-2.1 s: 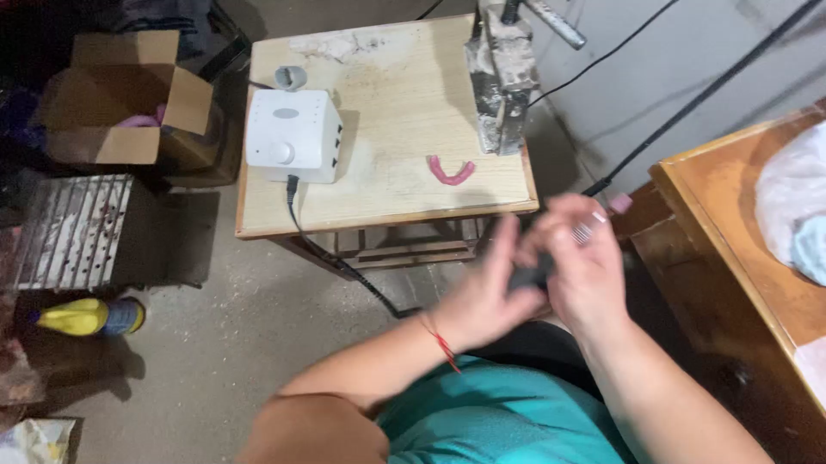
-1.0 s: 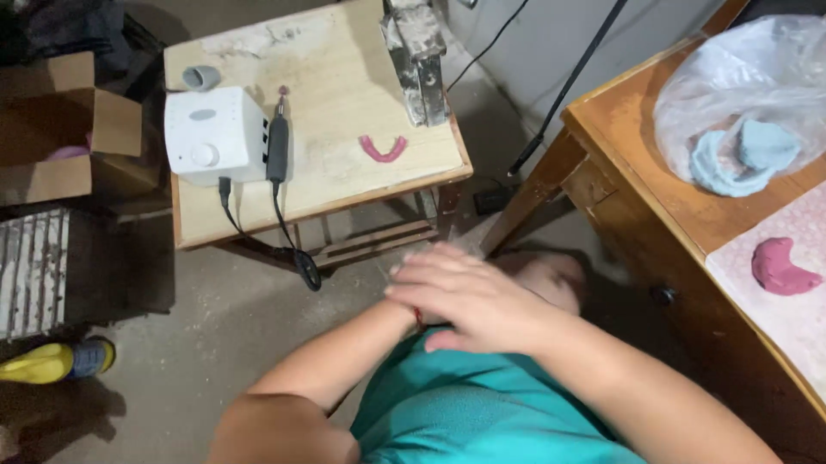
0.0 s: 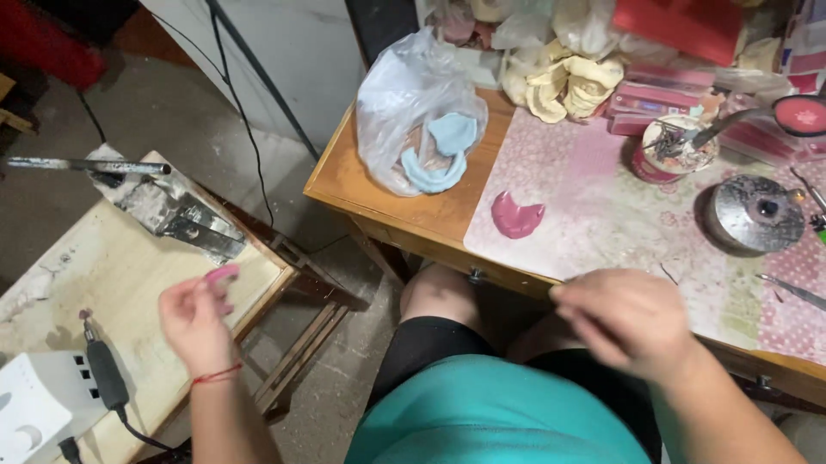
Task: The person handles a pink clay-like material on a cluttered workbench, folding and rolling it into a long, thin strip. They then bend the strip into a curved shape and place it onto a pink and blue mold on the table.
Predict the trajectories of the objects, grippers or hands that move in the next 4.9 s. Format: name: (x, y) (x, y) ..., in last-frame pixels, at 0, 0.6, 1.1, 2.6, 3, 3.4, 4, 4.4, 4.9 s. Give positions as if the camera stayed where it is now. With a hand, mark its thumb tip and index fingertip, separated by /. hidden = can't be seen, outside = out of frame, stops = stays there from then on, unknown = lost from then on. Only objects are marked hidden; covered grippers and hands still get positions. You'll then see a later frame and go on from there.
pink U-shaped denture base: (222, 273) (486, 141) (485, 158) (601, 241) (593, 256) (619, 255) (479, 154) (450, 139) (455, 137)
blue U-shaped dental mold: (432, 178) (432, 178) (474, 175) (590, 230) (585, 240) (592, 274) (464, 177) (442, 156) (439, 154)
left hand: (201, 285)/(200, 282) (472, 149)/(480, 141) (478, 191)/(475, 160) (568, 234)/(574, 198) (572, 244)/(568, 201) (595, 309)/(608, 252) (462, 175)/(463, 161) (429, 169)/(447, 134) (423, 162)/(462, 123)
right hand: (565, 313)/(556, 301) (641, 255)/(641, 249) (635, 255)/(634, 248) (614, 258)/(616, 219) (616, 255)/(616, 211) (620, 232)/(599, 208) (626, 247)/(636, 225) (604, 243)/(604, 237) (609, 243)/(609, 239)

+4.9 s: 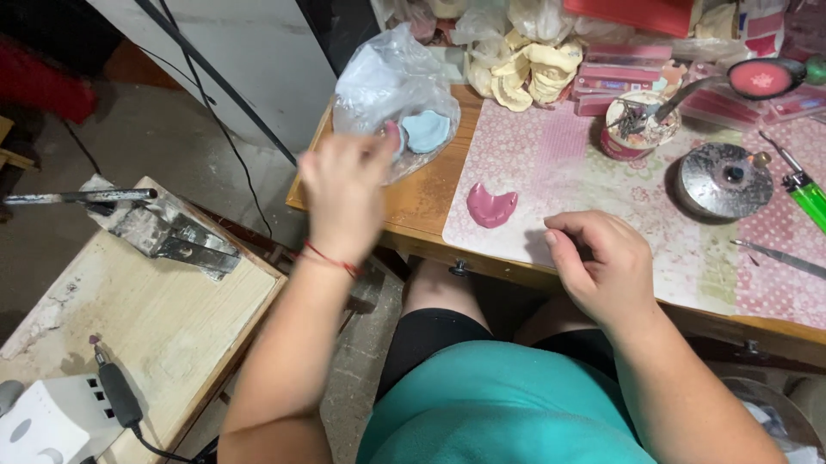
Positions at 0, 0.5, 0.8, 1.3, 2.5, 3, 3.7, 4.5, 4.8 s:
pink palate-shaped denture base: (490, 208) (490, 208) hidden hidden (592, 202) (598, 216) (570, 210) (525, 178) (525, 178)
blue rounded dental mold: (425, 130) (425, 130) (425, 130) (433, 120) (611, 179) (600, 205) (581, 198) (523, 198) (523, 198)
left hand: (369, 174)/(396, 133) (429, 252)/(385, 204) (338, 227)/(340, 215) (429, 144)/(444, 102) (635, 241)/(639, 155) (625, 220)/(623, 187) (581, 212)/(588, 188) (588, 44)/(598, 21) (588, 41)/(564, 26)
right hand: (549, 228)/(548, 224) (551, 238)/(543, 228) (502, 233)/(469, 210) (544, 250)/(525, 218) (611, 194)/(636, 179) (617, 212)/(637, 179) (589, 223)/(607, 195) (652, 239)/(654, 224) (654, 243)/(652, 227)

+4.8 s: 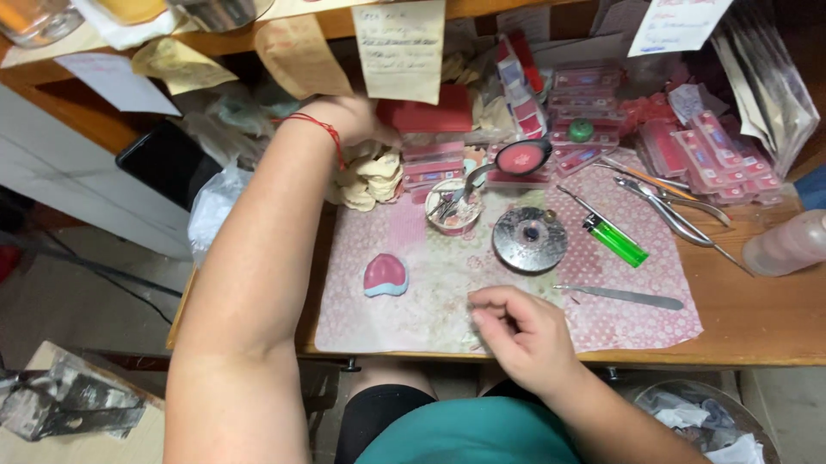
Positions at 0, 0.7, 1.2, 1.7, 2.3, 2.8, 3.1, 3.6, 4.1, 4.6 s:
stack of red wax sheets: (429, 111) (436, 101) (438, 247) (429, 273) (440, 290) (394, 231) (387, 101) (397, 104) stops
single red wax sheet: hidden hidden hidden hidden (392, 266) (265, 267) (282, 264) (301, 272) (326, 307) (366, 283)
white separator paper: hidden hidden hidden hidden (391, 265) (267, 264) (282, 262) (303, 270) (329, 313) (362, 320)
left hand: (400, 149)/(379, 142) (405, 142)/(356, 100) (422, 318)/(397, 265) (417, 355)/(400, 312) (366, 304)/(383, 284) (265, 295)/(271, 282) (283, 298)/(286, 279) (316, 312)/(306, 283) (341, 345)/(333, 306) (368, 351)/(361, 310)
right hand: (476, 316)/(473, 301) (476, 318)/(472, 305) (425, 305)/(453, 224) (408, 327)/(439, 247) (426, 314)/(440, 251) (411, 245)/(441, 169) (385, 123)/(382, 116) (358, 138)/(363, 111) (347, 279)/(370, 273) (378, 284)/(406, 263)

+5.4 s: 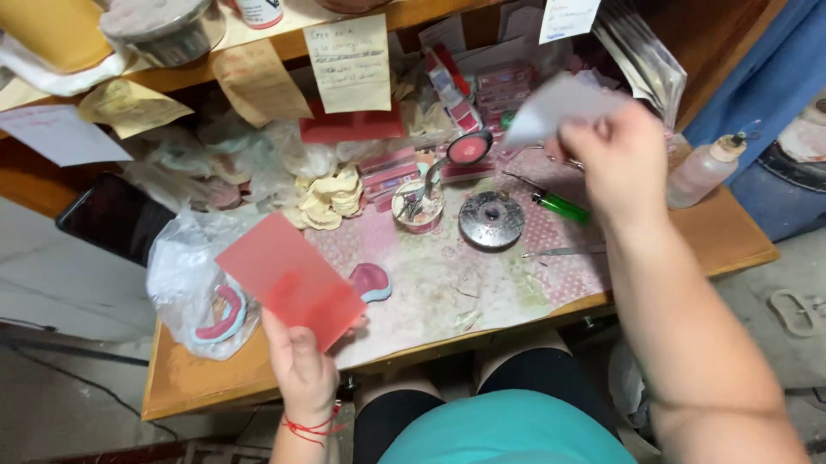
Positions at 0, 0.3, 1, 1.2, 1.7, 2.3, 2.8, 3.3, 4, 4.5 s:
pink palate-shaped denture base: (369, 278) (369, 278) (369, 278) (369, 278) (369, 278) (369, 278) (377, 277) (364, 245) stops
blue rounded dental mold: (377, 295) (377, 295) (377, 295) (377, 295) (377, 295) (377, 295) (379, 293) (366, 257) (370, 252) (364, 255)
single red wax sheet: (290, 280) (293, 278) (295, 272) (296, 272) (299, 272) (423, 273) (514, 237) (528, 209) (484, 240) (572, 203)
left hand: (300, 330)/(291, 281) (302, 315)/(287, 273) (296, 309)/(293, 270) (297, 310)/(295, 270) (300, 313)/(302, 273) (409, 308)/(413, 298) (384, 306)/(384, 252) (374, 270)/(368, 225) (373, 263)/(372, 229) (517, 386)/(459, 291)
right hand: (565, 133)/(555, 153) (525, 26)/outside (479, 28)/(482, 3) (473, 31)/(470, 12) (488, 42)/(478, 34) (488, 294)/(471, 242) (538, 252)/(535, 242) (544, 225)/(548, 229) (498, 255)/(509, 261) (597, 220)/(595, 226)

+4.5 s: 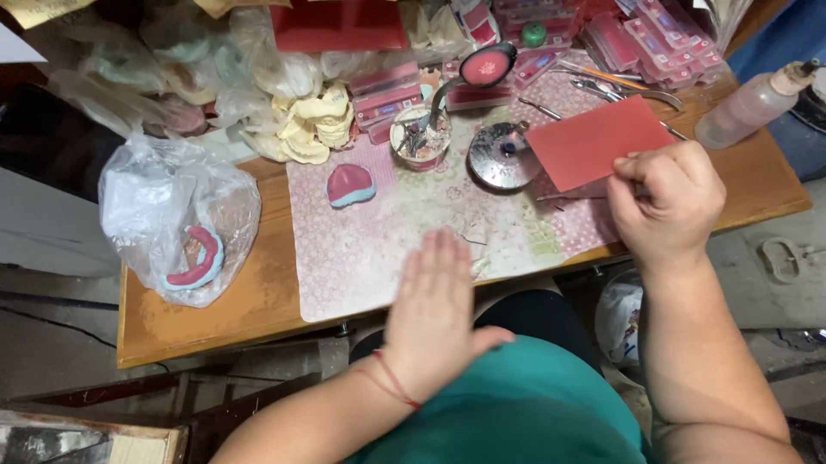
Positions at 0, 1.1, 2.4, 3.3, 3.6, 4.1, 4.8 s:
single red wax sheet: (599, 142) (532, 158) (488, 189) (521, 165) (540, 160) (503, 184) (571, 141)
left hand: (519, 340)/(462, 240) (487, 299)/(457, 209) (383, 263)/(371, 247) (373, 264)/(367, 256) stops
right hand: (625, 162)/(622, 170) (551, 177)/(548, 174) (502, 211)/(527, 225) (533, 182)/(547, 186) (559, 180)/(567, 185) (516, 206)/(536, 215) (593, 161)/(597, 172)

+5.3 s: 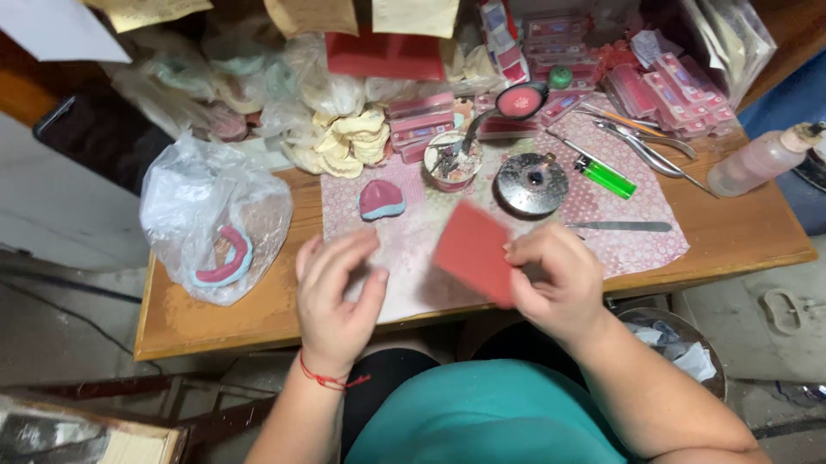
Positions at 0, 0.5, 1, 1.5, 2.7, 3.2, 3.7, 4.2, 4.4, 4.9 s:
single red wax sheet: (475, 251) (426, 288) (424, 295) (422, 297) (463, 300) (570, 289) (575, 170) (608, 153) (540, 198) (598, 158)
left hand: (383, 267)/(377, 244) (400, 286)/(411, 262) (408, 289)/(410, 271) (409, 283)/(407, 278) (413, 301)/(406, 291) (428, 296)/(412, 255) (411, 277)/(409, 258) stops
right hand: (503, 261)/(505, 262) (454, 275)/(459, 222) (440, 275)/(442, 268) (440, 279)/(448, 282) (511, 281)/(513, 276) (580, 293)/(576, 256) (585, 170)/(602, 187) (623, 146)/(640, 177) (551, 199)/(567, 211) (608, 154)/(626, 178)

